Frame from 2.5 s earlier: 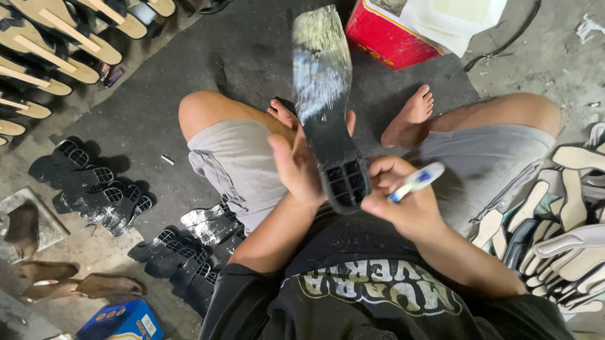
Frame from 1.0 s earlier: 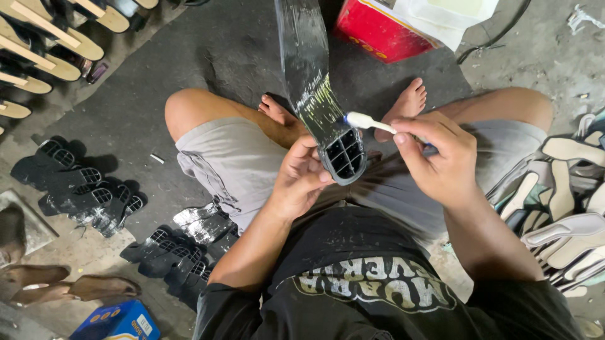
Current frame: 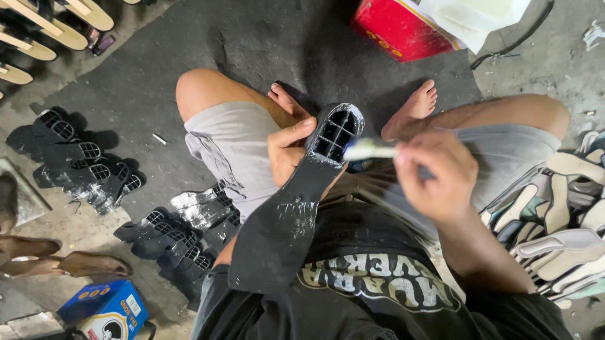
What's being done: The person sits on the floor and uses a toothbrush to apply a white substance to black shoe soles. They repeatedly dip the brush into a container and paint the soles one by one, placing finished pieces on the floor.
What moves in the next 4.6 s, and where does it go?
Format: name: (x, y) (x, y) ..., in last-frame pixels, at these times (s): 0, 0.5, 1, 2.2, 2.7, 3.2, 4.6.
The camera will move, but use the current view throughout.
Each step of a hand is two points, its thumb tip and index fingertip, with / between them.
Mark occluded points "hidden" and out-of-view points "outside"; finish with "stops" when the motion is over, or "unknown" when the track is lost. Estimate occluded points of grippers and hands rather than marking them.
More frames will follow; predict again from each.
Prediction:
white and blue toothbrush: (389, 152) (373, 130) hidden hidden (441, 28) (529, 15) (389, 142)
black shoe sole: (291, 203) (285, 201) (153, 203) hidden hidden hidden hidden
black shoe sole: hidden hidden hidden hidden (337, 36) (323, 189) (362, 165)
left hand: (347, 149)/(332, 154) (348, 156)/(315, 123) (136, 207)/(138, 205) (247, 146)/(187, 133) (406, 149)/(346, 67) (335, 177)/(352, 175) (363, 199)/(370, 140)
right hand: (398, 160)/(402, 157) (385, 129)/(391, 128) (430, 71)/(417, 72) unknown

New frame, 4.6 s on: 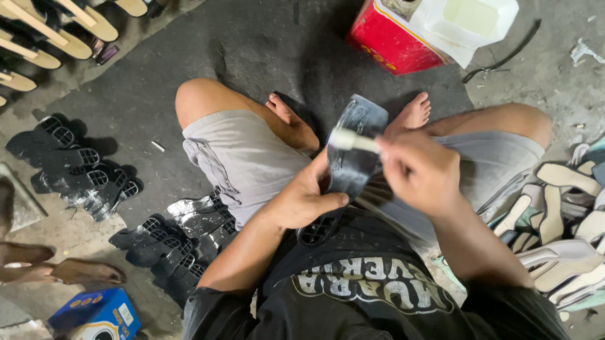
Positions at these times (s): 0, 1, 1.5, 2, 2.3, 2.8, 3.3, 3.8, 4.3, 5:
white and blue toothbrush: (372, 145) (407, 126) (368, 183) (440, 108) (481, 65) (379, 154) (382, 145) (365, 177) (369, 186) (440, 152)
black shoe sole: (346, 168) (332, 160) (320, 153) (340, 165) (323, 151) (347, 150) (354, 153) (345, 136) (348, 143) (382, 186)
left hand: (347, 202)/(354, 144) (334, 193)/(337, 141) (317, 179)/(322, 134) (336, 178)/(339, 146) (319, 169)/(326, 121) (330, 192)/(341, 133) (331, 192)/(347, 132) (299, 158)/(339, 116) (282, 150)/(335, 121) (311, 172)/(374, 163)
right hand: (386, 152)/(383, 146) (419, 130)/(420, 121) (383, 182)/(380, 179) (503, 17)/(506, 16) (500, 69)/(499, 69) (390, 151)/(391, 149) (395, 148)/(397, 141) (379, 178)/(381, 174) (387, 176)/(390, 170) (419, 146)/(411, 121)

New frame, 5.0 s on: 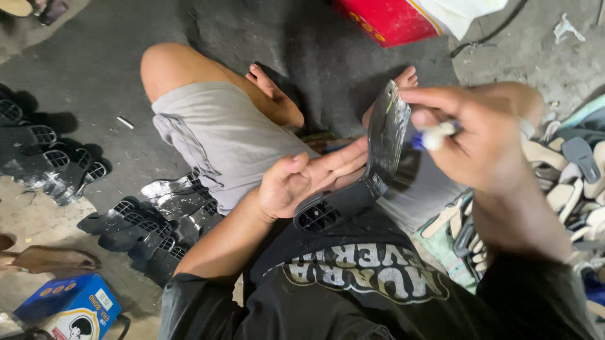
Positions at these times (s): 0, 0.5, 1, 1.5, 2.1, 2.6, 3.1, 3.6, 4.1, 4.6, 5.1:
white and blue toothbrush: (439, 133) (382, 153) (378, 162) (406, 187) (418, 194) (415, 208) (534, 9) (516, 3) (395, 127) (381, 156) (388, 165)
black shoe sole: (376, 170) (373, 188) (366, 188) (328, 98) (333, 95) (329, 95) (325, 97) (314, 92) (323, 90) (268, 131) (294, 186)
left hand: (301, 157)/(367, 145) (302, 153)/(366, 167) (294, 145)/(366, 159) (249, 121)/(315, 74) (308, 143)/(340, 105) (302, 145)/(337, 105) (309, 144)/(335, 105) (302, 138)/(320, 108) (319, 159)/(330, 126) (313, 172)/(296, 100) (320, 178)/(298, 134)
right hand: (417, 126)/(410, 98) (385, 156)/(364, 148) (383, 167)/(361, 161) (357, 178)/(406, 104) (369, 168)/(388, 128) (373, 175)/(364, 170) (530, 16)/outside (530, 22)/(523, 10) (412, 132)/(409, 123) (406, 150)/(407, 148) (401, 157)/(405, 151)

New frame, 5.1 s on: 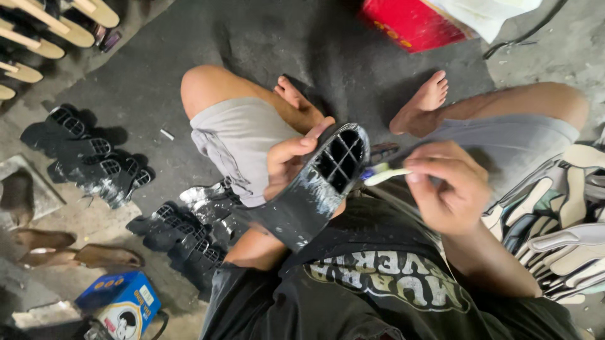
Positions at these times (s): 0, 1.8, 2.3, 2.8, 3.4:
white and blue toothbrush: (397, 172) (420, 62) hidden hidden hidden
black shoe sole: (304, 194) hidden (251, 240) (239, 236) hidden
right hand: (411, 164)/(414, 158) (420, 60)/(422, 66) (416, 44)/(416, 55) (426, 42)/(433, 58) outside/(597, 101)

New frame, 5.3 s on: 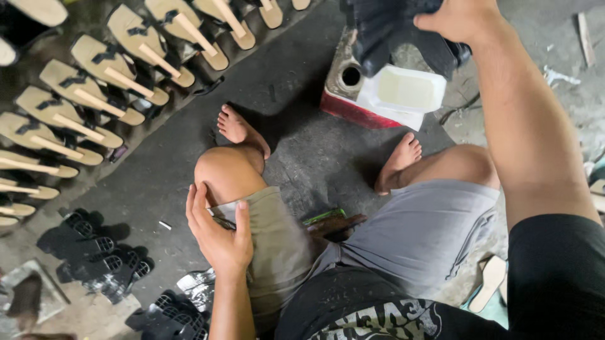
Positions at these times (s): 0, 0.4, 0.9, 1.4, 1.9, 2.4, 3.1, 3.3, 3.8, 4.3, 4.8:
white and blue toothbrush: hidden hidden outside (531, 8) (535, 30) (427, 152) (407, 185) (419, 134) (437, 79) (383, 172) (344, 211)
stack of black shoe soles: (402, 33) (412, 42) (412, 42) (412, 42) (412, 42) (412, 42) (412, 42) (412, 42) (412, 42) (412, 42) hidden
black shoe sole: hidden hidden hidden (493, 3) (518, 5) (314, 164) (321, 179) (301, 197) (313, 231) (312, 211) (323, 221)
left hand: (241, 203)/(197, 186) (221, 205)/(177, 191) (219, 207)/(175, 194) (217, 210)/(173, 196) (228, 211)/(181, 199) (255, 178)/(323, 126) (252, 180)/(332, 163) (258, 170)/(315, 155) (297, 198)/(327, 195) (251, 186)/(310, 156) (260, 193)/(324, 162)
right hand: (420, 22)/(442, 1) outside (477, 3)/outside outside outside (393, 195)/(400, 192) (379, 216)/(383, 214) (416, 155)/(413, 151) (448, 81)/(440, 75) (393, 178)/(390, 166) (360, 209)/(358, 209)

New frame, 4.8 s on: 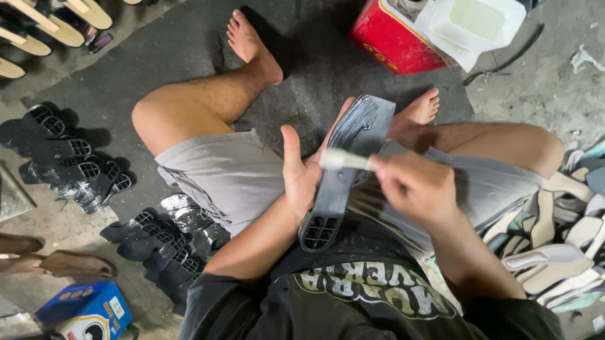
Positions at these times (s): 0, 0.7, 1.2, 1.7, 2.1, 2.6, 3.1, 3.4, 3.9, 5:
white and blue toothbrush: (367, 163) (407, 114) (417, 117) (467, 78) (515, 24) (386, 143) (382, 143) (359, 189) (377, 169) (495, 34)
black shoe sole: (345, 170) (325, 173) (323, 173) (327, 170) (331, 161) (352, 142) (356, 151) (345, 135) (344, 135) (293, 93)
left hand: (277, 127)/(356, 103) (251, 141)/(333, 123) (245, 139)/(333, 126) (289, 131)/(335, 131) (267, 136)/(334, 127) (259, 135)/(346, 113) (262, 142)/(348, 107) (258, 137)/(334, 90) (243, 137)/(325, 97) (298, 135)/(304, 115)
right hand: (385, 163)/(384, 163) (414, 137)/(414, 131) (431, 129)/(429, 122) (482, 94)/(479, 84) (516, 36)/(509, 25) (393, 154)/(390, 143) (395, 151)/(394, 146) (376, 188)/(374, 186) (396, 169)/(395, 164) (506, 40)/(502, 33)

